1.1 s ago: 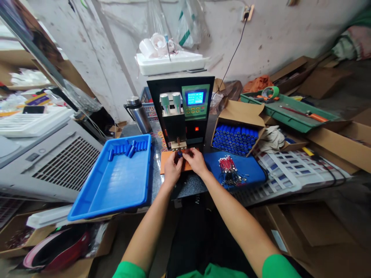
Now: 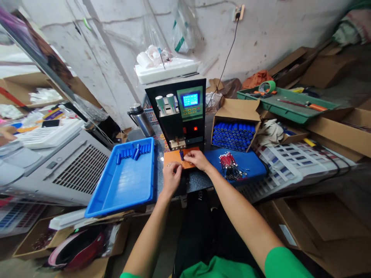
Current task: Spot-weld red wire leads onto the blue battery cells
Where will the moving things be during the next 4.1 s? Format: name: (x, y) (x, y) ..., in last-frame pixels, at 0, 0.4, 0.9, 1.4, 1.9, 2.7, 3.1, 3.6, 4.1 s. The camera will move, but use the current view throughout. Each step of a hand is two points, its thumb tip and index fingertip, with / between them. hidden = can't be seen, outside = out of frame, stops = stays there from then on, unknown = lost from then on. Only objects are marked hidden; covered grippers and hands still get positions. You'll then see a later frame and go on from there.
red and black wire lead: (179, 163) (180, 161) (189, 154) (188, 153) (187, 152) hidden hidden hidden hidden
left hand: (181, 165)/(183, 168) (181, 163)/(182, 163) (183, 162)/(184, 154) (184, 157)/(184, 157) (184, 156)/(185, 154) stops
right hand: (183, 158)/(186, 160) (185, 158)/(187, 160) (189, 151)/(191, 155) (189, 149)/(191, 153) (187, 149)/(190, 153) (181, 149)/(184, 153) stops

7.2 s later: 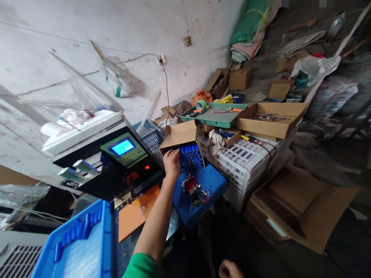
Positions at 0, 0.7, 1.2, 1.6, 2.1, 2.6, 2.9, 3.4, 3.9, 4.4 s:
red and black wire lead: hidden hidden hidden hidden (186, 172) (158, 215) (156, 225) (149, 233) (144, 238) (133, 250)
left hand: (177, 153)/(180, 149) (181, 159)/(178, 149) (174, 221)/(176, 217) (171, 221)/(175, 217) (168, 220)/(172, 215) (157, 224)/(161, 218) (157, 234)/(161, 227) (147, 238)/(153, 235) (140, 243)/(143, 246) (132, 250)/(135, 256)
right hand: (219, 274)/(221, 274) (217, 271)/(220, 275) (204, 205)/(208, 211) (188, 177)/(188, 180) (180, 167)/(184, 167) (151, 203)/(156, 201) (149, 209)/(155, 208) (143, 218)/(151, 217) (141, 226)/(147, 224) (129, 251)/(135, 249)

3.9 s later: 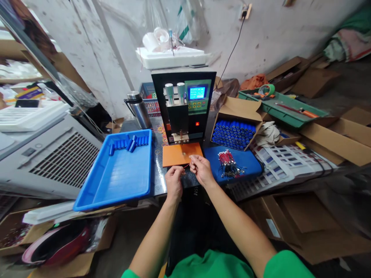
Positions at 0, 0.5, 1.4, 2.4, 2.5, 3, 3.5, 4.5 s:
red and black wire lead: (187, 166) (177, 169) (184, 157) (184, 155) (184, 155) (185, 155) (184, 154) (185, 151)
bunch of blue battery cells: hidden hidden (112, 153) (129, 149) (130, 148) (128, 155) (130, 150) (161, 143)
left hand: (182, 168)/(183, 171) (176, 169)/(177, 174) (130, 150)/(124, 145) (135, 143)/(132, 142) (134, 145)/(131, 142) (132, 158)/(130, 159) (141, 147)/(136, 145) (170, 141)/(166, 142)
right hand: (191, 156)/(191, 159) (177, 168)/(178, 170) (182, 157)/(182, 160) (182, 156)/(182, 160) (182, 156)/(182, 160) (182, 156)/(183, 159) (183, 155)/(183, 157) (183, 153)/(182, 156)

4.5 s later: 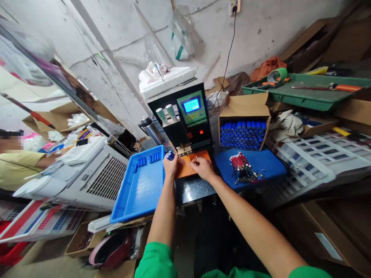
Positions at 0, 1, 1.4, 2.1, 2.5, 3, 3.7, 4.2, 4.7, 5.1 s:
red and black wire lead: (193, 161) (193, 161) (192, 162) (193, 161) (192, 162) (193, 162) (193, 161) (193, 160) (198, 155) hidden
blue battery cell: hidden hidden hidden hidden hidden hidden hidden (176, 164) (185, 160) (186, 158)
left hand: (178, 153)/(175, 154) (178, 154)/(174, 155) (182, 153)/(178, 152) (183, 156)/(179, 154) (184, 156)/(179, 157) (183, 160)/(173, 151) (178, 162)/(173, 156) (179, 164)/(174, 159) (190, 160)/(190, 157) (190, 160)/(190, 155)
right hand: (191, 163)/(191, 165) (191, 163)/(192, 165) (191, 162)/(191, 165) (190, 162)/(191, 166) (190, 163)/(191, 166) (191, 163)/(191, 166) (191, 164)/(191, 166) (190, 162)/(191, 165) (196, 155)/(196, 157) (191, 154)/(191, 156)

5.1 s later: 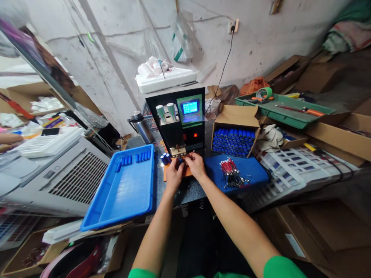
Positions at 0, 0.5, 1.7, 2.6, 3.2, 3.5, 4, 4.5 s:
red and black wire lead: hidden hidden hidden (182, 171) (184, 167) (191, 162) (190, 159) hidden
left hand: (183, 162)/(183, 158) (184, 163)/(184, 157) (184, 163)/(184, 160) (184, 174)/(184, 174) (183, 169)/(182, 170) (188, 171)/(188, 162) (185, 164)/(184, 163) (186, 162)/(186, 161)
right hand: (185, 157)/(184, 159) (184, 157)/(183, 159) (185, 162)/(187, 165) (188, 158)/(191, 164) (186, 165)/(187, 166) (191, 160)/(192, 162) (190, 159)/(192, 162) (190, 157)/(192, 160)

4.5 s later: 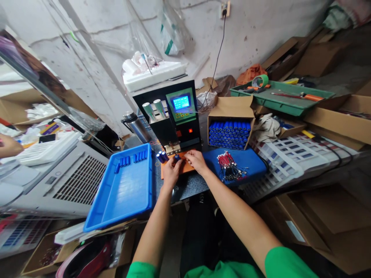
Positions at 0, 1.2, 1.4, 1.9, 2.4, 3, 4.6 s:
left hand: (182, 159)/(181, 158) (180, 160)/(179, 156) (180, 160)/(179, 156) (180, 160)/(180, 158) (180, 160)/(180, 157) (180, 163)/(180, 161) (224, 119)/(217, 125)
right hand: (185, 154)/(187, 157) (179, 154)/(180, 157) (179, 155)/(180, 157) (178, 154)/(180, 157) (179, 154)/(180, 157) (183, 163)/(183, 163) unknown

